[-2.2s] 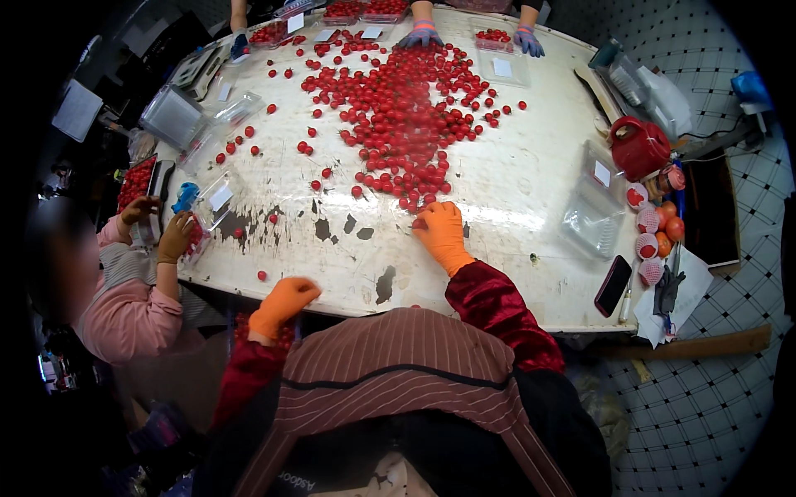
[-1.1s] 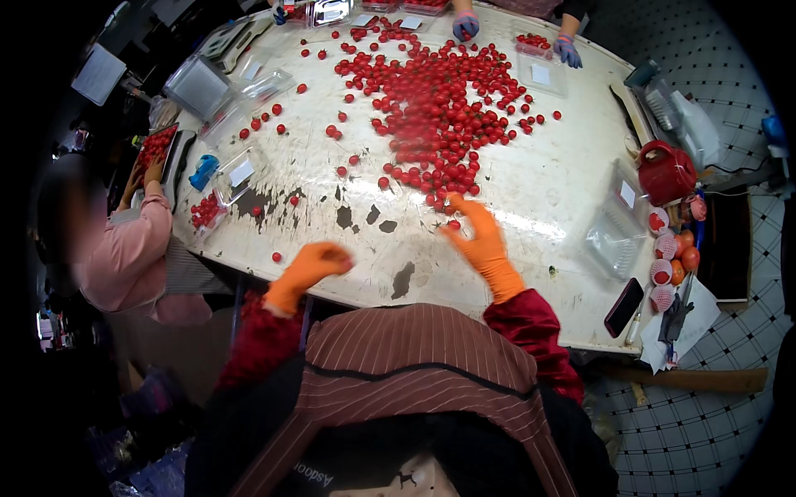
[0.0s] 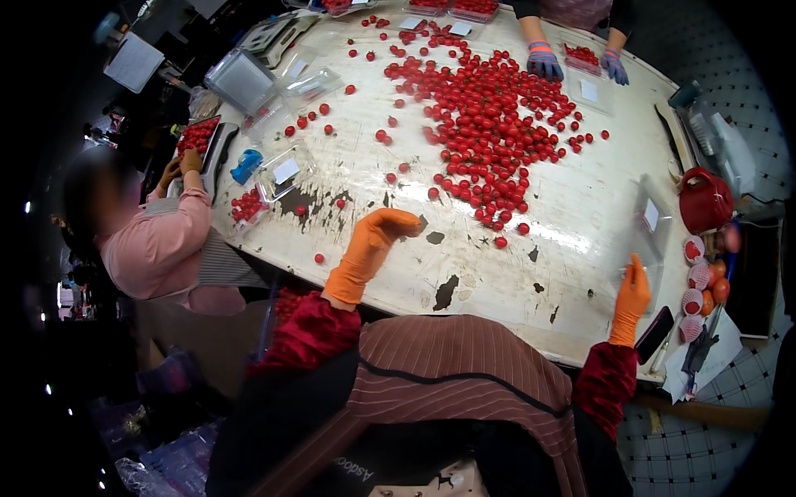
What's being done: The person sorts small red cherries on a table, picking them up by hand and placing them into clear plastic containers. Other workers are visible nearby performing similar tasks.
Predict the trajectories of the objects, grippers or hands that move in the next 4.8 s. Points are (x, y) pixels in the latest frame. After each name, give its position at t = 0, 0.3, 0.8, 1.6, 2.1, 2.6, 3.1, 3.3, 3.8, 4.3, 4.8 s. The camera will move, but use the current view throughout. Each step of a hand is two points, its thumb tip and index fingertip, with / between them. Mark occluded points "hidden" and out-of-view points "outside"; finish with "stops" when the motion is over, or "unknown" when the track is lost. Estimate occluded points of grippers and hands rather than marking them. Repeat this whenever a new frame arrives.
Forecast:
clear plastic clamshell container: (644, 236) (646, 238) (644, 236) (646, 166) (596, 187) stops
handful of red cherries: hidden hidden hidden hidden (490, 213) (490, 213) (486, 224) (485, 223) (467, 207) (469, 196) (474, 201)
left hand: (374, 241)/(408, 222) (345, 241)/(415, 224) (319, 218)/(401, 188) (431, 228)/(426, 214) (427, 214)/(415, 183) (472, 242)/(459, 189) (477, 243)/(484, 198) (475, 237)/(481, 199) (457, 184)/(475, 185) (444, 176)/(470, 163) (455, 178)/(482, 168)
right hand: (632, 269)/(637, 256) (633, 281)/(636, 259) (629, 290)/(631, 277) (603, 232)/(600, 216) (542, 229)/(551, 202) (504, 226)/(520, 194) (485, 249)/(494, 207) (481, 242)/(493, 208) (467, 223)/(465, 197) (519, 197)/(517, 183) (491, 201)/(500, 188)

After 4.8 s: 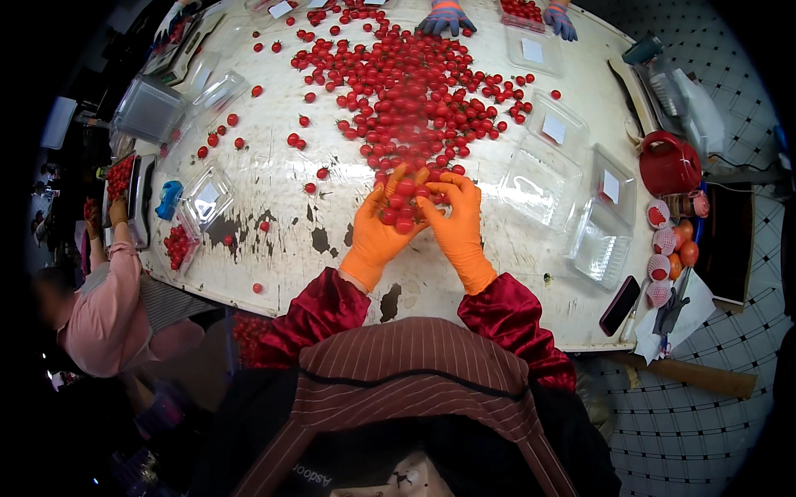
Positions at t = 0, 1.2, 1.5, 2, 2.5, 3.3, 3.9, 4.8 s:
handful of red cherries: (403, 205) (446, 208) (444, 211) (531, 195) (526, 188) stops
left hand: (377, 183)/(407, 164) (437, 212)/(438, 193) (433, 214)/(431, 189) (298, 211)/(279, 194) (372, 199)/(353, 167) (414, 198)/(416, 165) (414, 201)/(415, 168) (414, 221)/(411, 189)
right hand: (422, 202)/(431, 185) (475, 191)/(449, 169) (463, 193)/(448, 175) (539, 179)/(547, 166) (427, 210)/(451, 170) (420, 198)/(425, 163) (419, 201)/(424, 170) (416, 220)/(418, 192)

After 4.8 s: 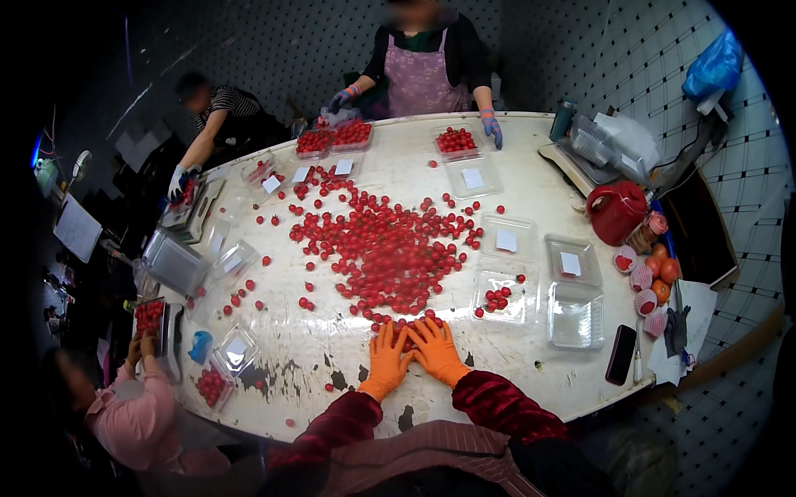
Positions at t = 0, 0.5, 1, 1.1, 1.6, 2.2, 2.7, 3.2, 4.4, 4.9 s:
left hand: (413, 353)/(404, 328) (413, 360)/(405, 334) (412, 365)/(404, 337) (413, 365)/(404, 338) (420, 382)/(412, 354) unknown

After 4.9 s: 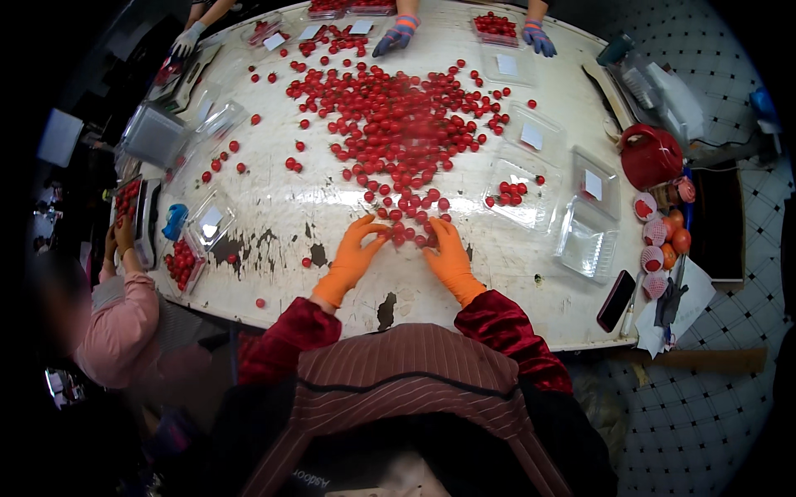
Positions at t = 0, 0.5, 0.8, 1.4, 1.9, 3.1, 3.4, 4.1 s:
handful of red cherries: (410, 229) (410, 229) (410, 229) (410, 229) (410, 229) (406, 217) stops
left hand: (381, 242)/(381, 230) (261, 359)/(257, 359) (346, 240)/(342, 231) (381, 214)/(378, 201) (279, 361)/(273, 357) (392, 210)/(403, 203) (381, 188)/(401, 183) (377, 191)/(411, 173)
right hand: (424, 252)/(432, 218) (430, 247)/(437, 218) (442, 234)/(451, 206) (437, 248)/(452, 213) (434, 247)/(447, 211) (411, 229)/(409, 198) (386, 222)/(381, 196) (435, 210)/(442, 188)

